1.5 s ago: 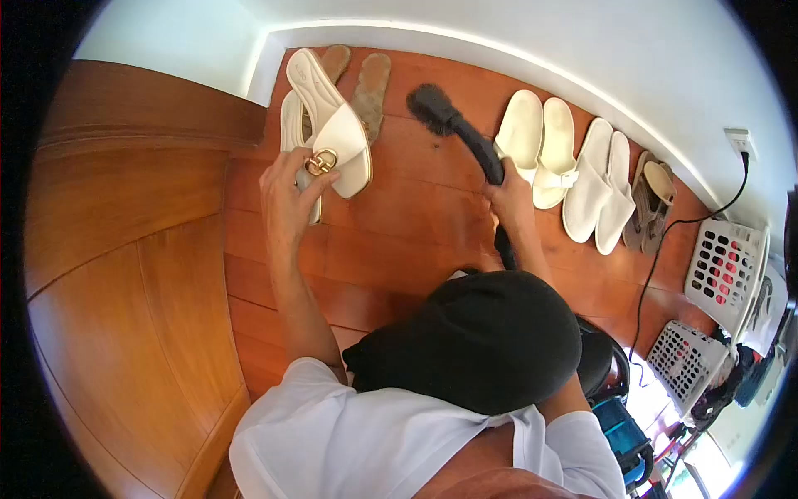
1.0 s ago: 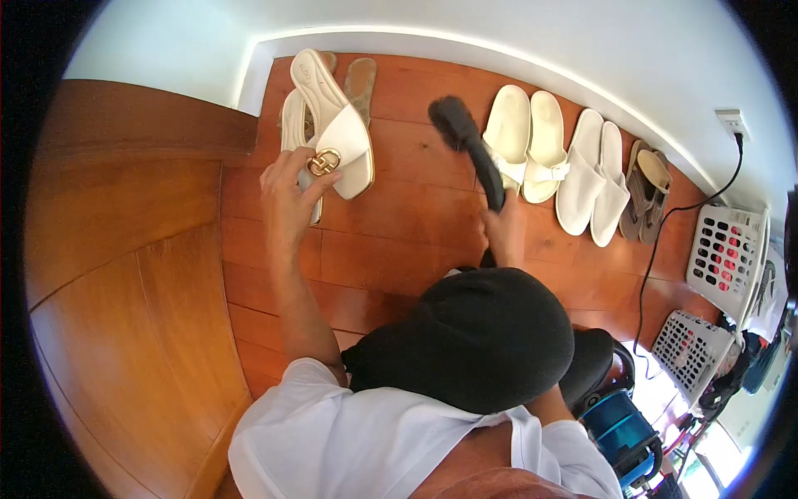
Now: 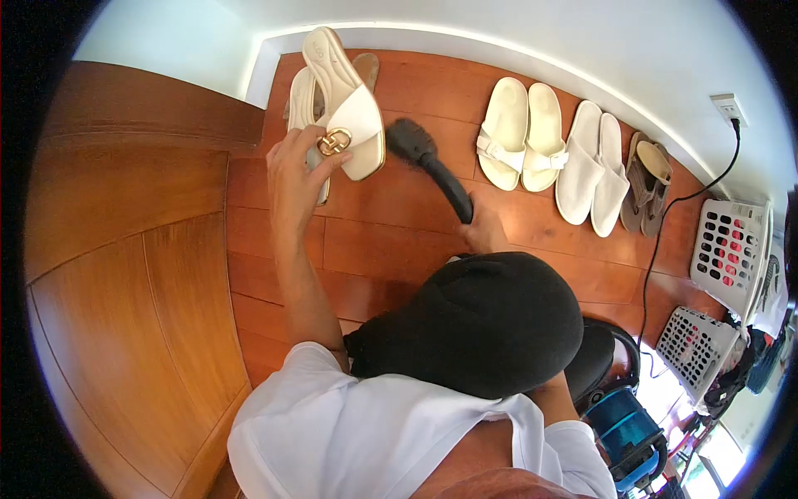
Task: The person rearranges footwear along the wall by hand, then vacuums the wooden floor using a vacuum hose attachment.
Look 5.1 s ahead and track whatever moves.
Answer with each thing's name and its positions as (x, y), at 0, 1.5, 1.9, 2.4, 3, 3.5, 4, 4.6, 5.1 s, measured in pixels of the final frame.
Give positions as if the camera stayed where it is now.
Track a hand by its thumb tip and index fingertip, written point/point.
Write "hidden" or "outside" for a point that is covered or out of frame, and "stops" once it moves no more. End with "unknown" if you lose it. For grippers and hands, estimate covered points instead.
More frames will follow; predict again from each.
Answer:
black vacuum hose with brush attachment: (441, 177) (432, 232) (419, 206) (350, 148) (347, 126) (317, 83) (321, 60) (408, 67) (386, 161)
white sandal with gold buckle: (344, 104) (451, 110) stops
white sandal with gold buckle: (303, 117) (407, 111) stops
brown sandal with gold chain: (365, 70) (348, 108) (294, 152) (296, 190) (296, 187) (296, 185) (296, 185) (301, 189) (302, 189)
brown sandal with gold chain: hidden (310, 91) (261, 151) (266, 206) stops
left hand: (349, 155)/(327, 140) (332, 134)/(326, 112) (289, 175)/(277, 167) (310, 219)/(295, 214) stops
right hand: (460, 225)/(468, 208) (476, 274)/(488, 258) (449, 249)/(460, 232) (381, 182)/(393, 167) (381, 162)/(397, 148) (338, 109)/(355, 98) (338, 87)/(357, 77) (440, 107)/(449, 101) (428, 202)/(433, 181)

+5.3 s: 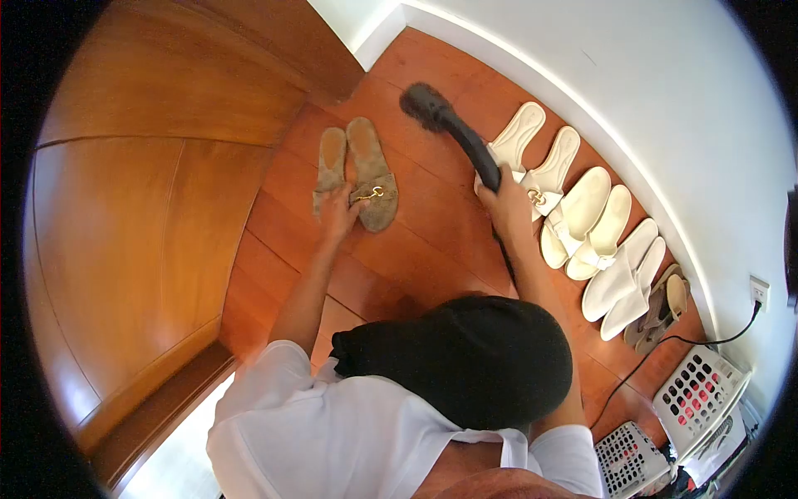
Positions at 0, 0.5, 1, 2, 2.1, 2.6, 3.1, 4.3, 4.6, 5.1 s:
black vacuum hose with brush attachment: (464, 137) (436, 171) (382, 168) (339, 136) (328, 161) (386, 138) (466, 210) (522, 328) (529, 363) (474, 288)
white sandal with gold buckle: (550, 173) (550, 173) (550, 173) (550, 173) (550, 173) (550, 173) (550, 173) (549, 176) (527, 159) (521, 151)
white sandal with gold buckle: (514, 147) (514, 147) (514, 147) (514, 147) (514, 147) (514, 147) (514, 147) (520, 142) (510, 131) (487, 126)
brown sandal with gold chain: (372, 175) (361, 217) (362, 217) (362, 219) (363, 224) (361, 218) (366, 210) (428, 89) stops
brown sandal with gold chain: (329, 172) (320, 217) (321, 216) (323, 218) (322, 218) (321, 216) (327, 212) (397, 72) stops
left hand: (365, 202)/(351, 187) (356, 249)/(345, 237) (357, 250)/(347, 234) (357, 249)/(345, 231) (357, 250)/(346, 231) (358, 248)/(346, 232) (359, 241)/(347, 227) (524, 194)/(536, 177) (503, 171)/(509, 159) (501, 176)/(504, 162)
right hand: (481, 187)/(497, 176) (456, 224)/(473, 207) (410, 209)/(420, 191) (363, 171)/(370, 153) (357, 191)/(361, 170) (418, 177)/(428, 157) (480, 264)/(497, 253) (487, 285)/(489, 274) (493, 334)/(503, 318) (503, 329)/(508, 320)

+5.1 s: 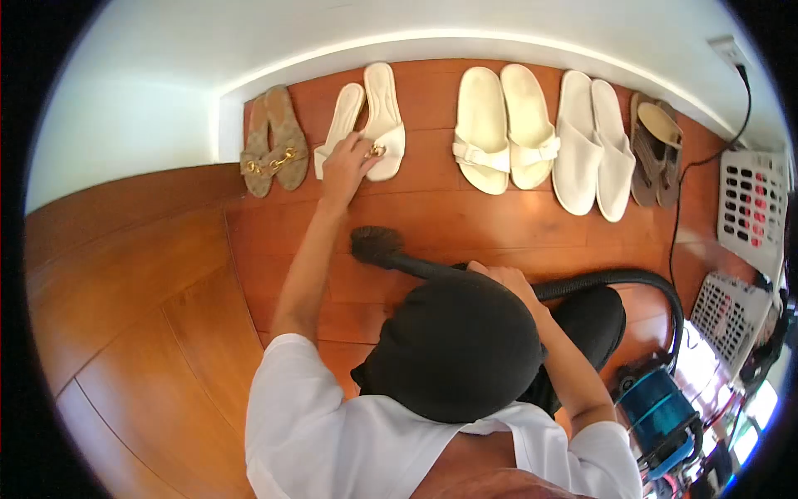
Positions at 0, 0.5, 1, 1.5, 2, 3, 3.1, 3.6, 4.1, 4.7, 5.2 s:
black vacuum hose with brush attachment: (421, 268) (421, 267) (423, 268) (420, 266) (427, 268) (440, 272) (436, 272) (451, 273) (446, 272) (524, 289) (536, 287)
white sandal with gold buckle: (340, 128) (331, 131) (317, 130) (324, 131) stops
cream slide with strap: (529, 127) (529, 127) (529, 127) (529, 127) (529, 127) (526, 126) (505, 123) (472, 121) stops
white closed-toe slipper: (576, 142) (576, 142) (576, 142) (576, 142) (576, 142) (576, 142) (576, 142) (577, 145) (524, 149) stops
white closed-toe slipper: (612, 151) (612, 151) (612, 151) (612, 151) (612, 151) (612, 151) (612, 151) (612, 151) (619, 156) (658, 195) (658, 195)
dark brown flip-flop: (646, 151) (646, 151) (646, 151) (646, 151) (646, 151) (646, 151) (646, 151) (646, 151) (646, 151) (646, 151) (625, 146)
left hand: (378, 158)/(370, 145) (360, 164)/(359, 126) (336, 132)/(331, 102) (304, 150)/(298, 139) (407, 147)/(405, 121) (529, 172)/(550, 151) (509, 160)/(529, 142) (575, 177)/(596, 159) (594, 166)/(616, 148) (647, 179)/(673, 164) (649, 177)/(653, 172)
right hand: (475, 287)/(477, 276) (473, 285)/(479, 279) (474, 284)/(479, 276) (475, 281)/(480, 274) (475, 284)/(478, 276) (481, 286)/(476, 272) (480, 287)/(478, 275) (477, 283)/(474, 270) (479, 285)/(473, 271) (482, 287)/(477, 285) (496, 287)/(488, 281)

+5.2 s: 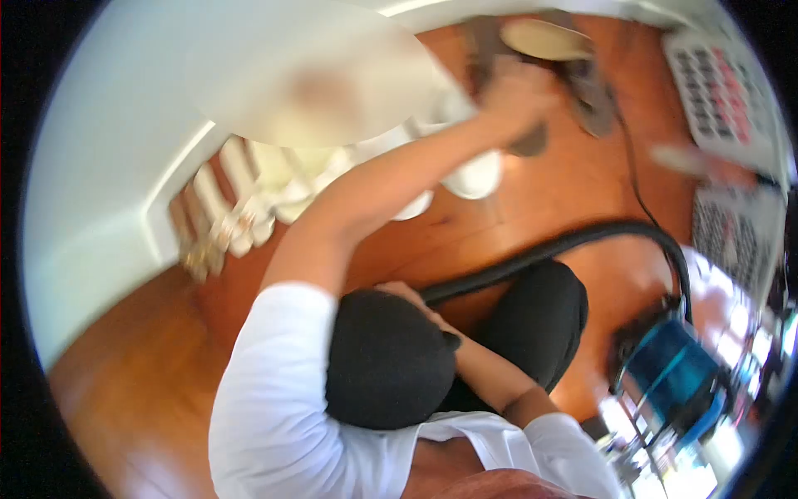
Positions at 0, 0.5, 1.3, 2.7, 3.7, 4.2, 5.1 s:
black vacuum hose with brush attachment: (431, 294) (437, 289) (387, 300) (276, 364) (350, 407) (323, 412) (357, 416)
left hand: (545, 108)/(549, 100) (492, 170)/(516, 142) (368, 318)/(369, 294) (262, 362)/(261, 358) (336, 413)/(336, 413) (309, 417)/(309, 414) (348, 420)/(341, 412)
right hand: (377, 310)/(374, 304) (378, 314)/(364, 296) (457, 323)/(425, 287) (318, 375)/(302, 360) (397, 401)/(375, 391) (363, 409)/(347, 400) (396, 418)/(372, 409)

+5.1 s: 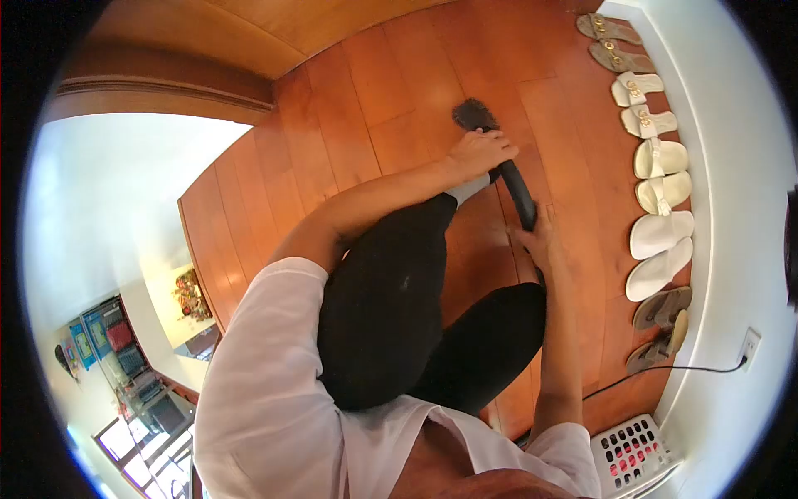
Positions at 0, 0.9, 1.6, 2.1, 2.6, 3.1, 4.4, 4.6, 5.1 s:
black vacuum hose with brush attachment: (510, 175) (478, 143) (382, 56) (357, 76) (352, 111) (328, 145) (297, 112) (292, 130) (284, 142)
left hand: (497, 157)/(509, 153) (406, 297)/(432, 274) (276, 197)/(297, 185) (257, 91)/(266, 70) (352, 110)/(360, 100) (322, 139)/(324, 130) (291, 106)/(289, 102) (291, 129)/(287, 121) (278, 141)/(278, 133)
right hand: (514, 225)/(532, 201) (476, 164)/(486, 132) (377, 65)/(389, 46) (356, 93)/(364, 76) (348, 128)/(358, 106) (342, 164)/(357, 149) (311, 138)/(318, 123) (307, 147)/(311, 130) (301, 160)/(306, 140)

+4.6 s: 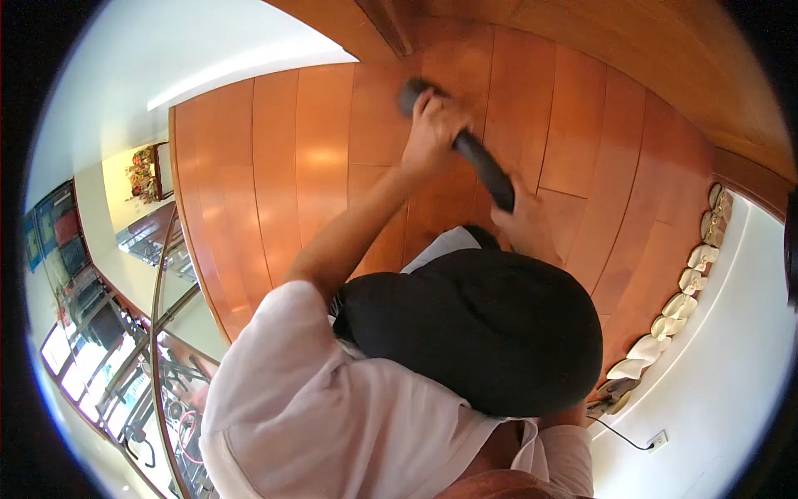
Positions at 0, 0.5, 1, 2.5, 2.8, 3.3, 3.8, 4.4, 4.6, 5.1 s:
black vacuum hose with brush attachment: (470, 147) (441, 149) (407, 151) (549, 269) (591, 270) (557, 267) (651, 311) (689, 341) (697, 348) (640, 465)
left hand: (461, 135)/(467, 126) (424, 135)/(436, 128) (394, 137)/(400, 131) (558, 253)/(564, 254) (592, 255)/(595, 261) (561, 247)/(568, 251) (613, 295)/(617, 285) (700, 331)/(701, 324) (725, 349)/(717, 346) (688, 480)/(685, 476)
right hand: (497, 204)/(507, 177) (466, 202)/(481, 174) (442, 200)/(452, 170) (533, 320)/(551, 308) (560, 307)/(572, 305) (538, 306)/(557, 300) (633, 307)/(632, 312) (668, 353)/(685, 344) (623, 425)/(640, 416) (601, 469)/(610, 464)

